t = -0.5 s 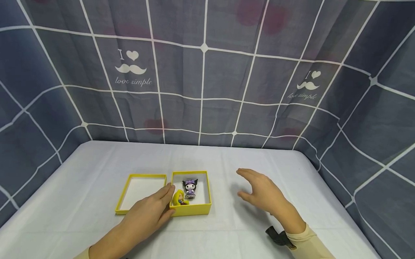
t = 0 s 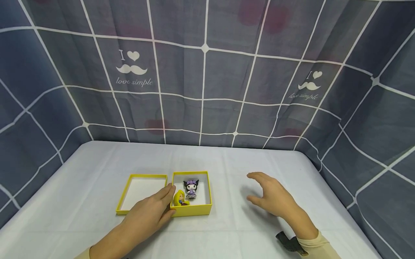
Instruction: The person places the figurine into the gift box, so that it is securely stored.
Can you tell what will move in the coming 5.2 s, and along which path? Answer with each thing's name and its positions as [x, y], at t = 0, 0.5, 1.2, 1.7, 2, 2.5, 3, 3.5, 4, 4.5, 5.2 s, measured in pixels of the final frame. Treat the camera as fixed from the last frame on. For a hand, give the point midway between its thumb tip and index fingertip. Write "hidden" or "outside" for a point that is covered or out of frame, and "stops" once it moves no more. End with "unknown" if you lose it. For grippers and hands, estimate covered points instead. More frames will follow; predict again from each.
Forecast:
small yellow and blue figurine: [277, 206] [277, 206] [277, 206] [277, 204] [277, 205] [276, 206] [274, 204] [265, 198] [253, 191] [238, 186] [222, 184]
right hand: [247, 188] [257, 191] [268, 199] [271, 205] [271, 206] [269, 207] [267, 205] [258, 200] [246, 194] [232, 189] [215, 187]

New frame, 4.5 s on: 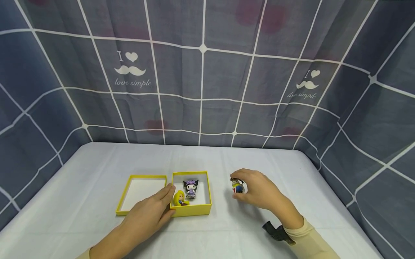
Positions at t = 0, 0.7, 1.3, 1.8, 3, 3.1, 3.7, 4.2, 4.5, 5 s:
small yellow and blue figurine: [237, 186] [221, 184] [207, 186] [202, 189] [202, 191] [202, 191] [201, 191] [201, 192] stops
right hand: [231, 189] [214, 187] [199, 189] [193, 192] [194, 194] [194, 195] [193, 196] [193, 198] [194, 199] [196, 200]

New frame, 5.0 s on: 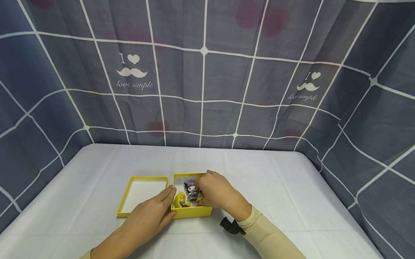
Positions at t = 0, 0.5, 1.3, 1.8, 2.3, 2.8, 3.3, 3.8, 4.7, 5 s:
yellow gift box lid: [144, 196] [144, 196] [144, 196] [144, 196] [144, 196] [144, 196] [145, 196] [144, 197] [147, 179] [156, 171]
left hand: [173, 203] [173, 204] [173, 203] [160, 189] [134, 171] [129, 175] [132, 188] [130, 196] [127, 172] [136, 167]
right hand: [197, 202] [197, 202] [192, 193] [182, 187] [166, 184] [146, 190] [143, 201] [147, 204] [160, 187] [169, 178]

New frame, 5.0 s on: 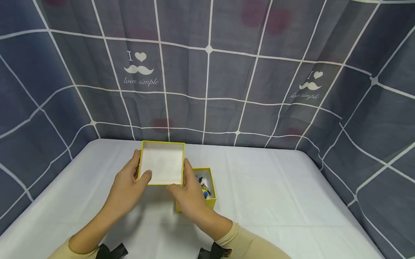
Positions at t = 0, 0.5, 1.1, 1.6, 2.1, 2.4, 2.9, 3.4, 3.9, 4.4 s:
yellow gift box lid: [161, 163] [177, 158] [190, 155] [195, 159] [197, 161] [196, 165] [198, 174] [197, 180] [198, 183] [197, 186]
left hand: [143, 160] [156, 154] [165, 151] [170, 159] [173, 173] [174, 182] [177, 196] [176, 202] [176, 207] [175, 210]
right hand: [173, 171] [192, 161] [205, 156] [213, 161] [212, 165] [210, 172] [212, 186] [212, 193] [212, 197] [211, 200]

